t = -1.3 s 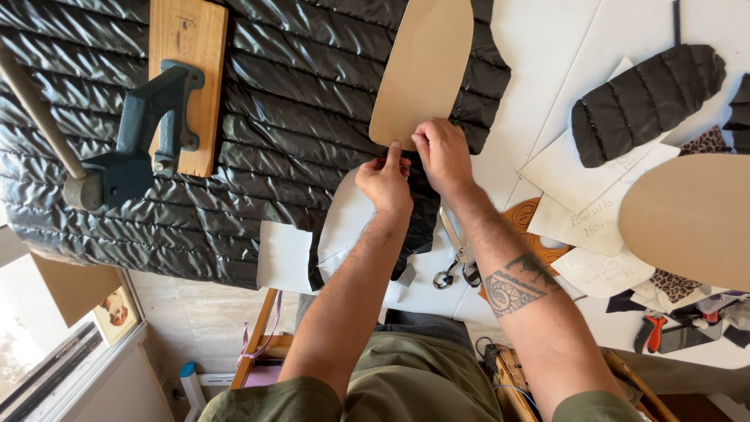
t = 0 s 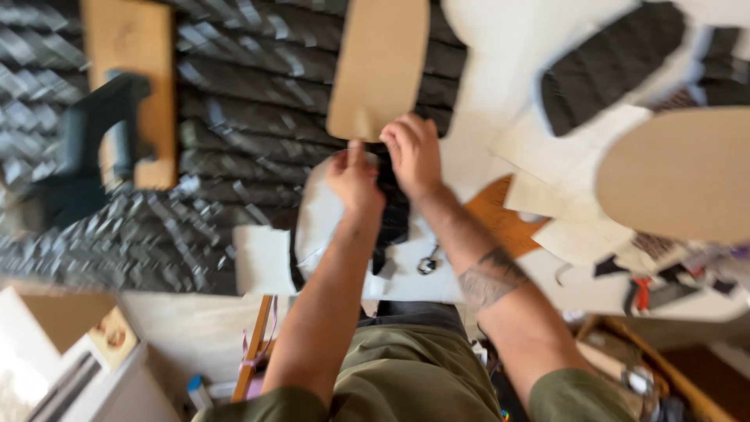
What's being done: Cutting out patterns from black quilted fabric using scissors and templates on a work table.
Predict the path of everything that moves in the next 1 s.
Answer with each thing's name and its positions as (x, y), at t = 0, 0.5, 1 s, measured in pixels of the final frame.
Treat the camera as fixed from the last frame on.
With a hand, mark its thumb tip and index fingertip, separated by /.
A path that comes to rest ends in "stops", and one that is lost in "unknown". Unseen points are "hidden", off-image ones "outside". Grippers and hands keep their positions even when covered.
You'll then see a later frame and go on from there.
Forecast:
thin metal sewing pin: hidden (493, 146) (440, 38)
left hand: (359, 141)/(358, 149) (347, 143)/(341, 141) (356, 178)/(354, 178)
right hand: (386, 134)/(391, 135) (496, 151)/(498, 150) (457, 40)/(457, 44)

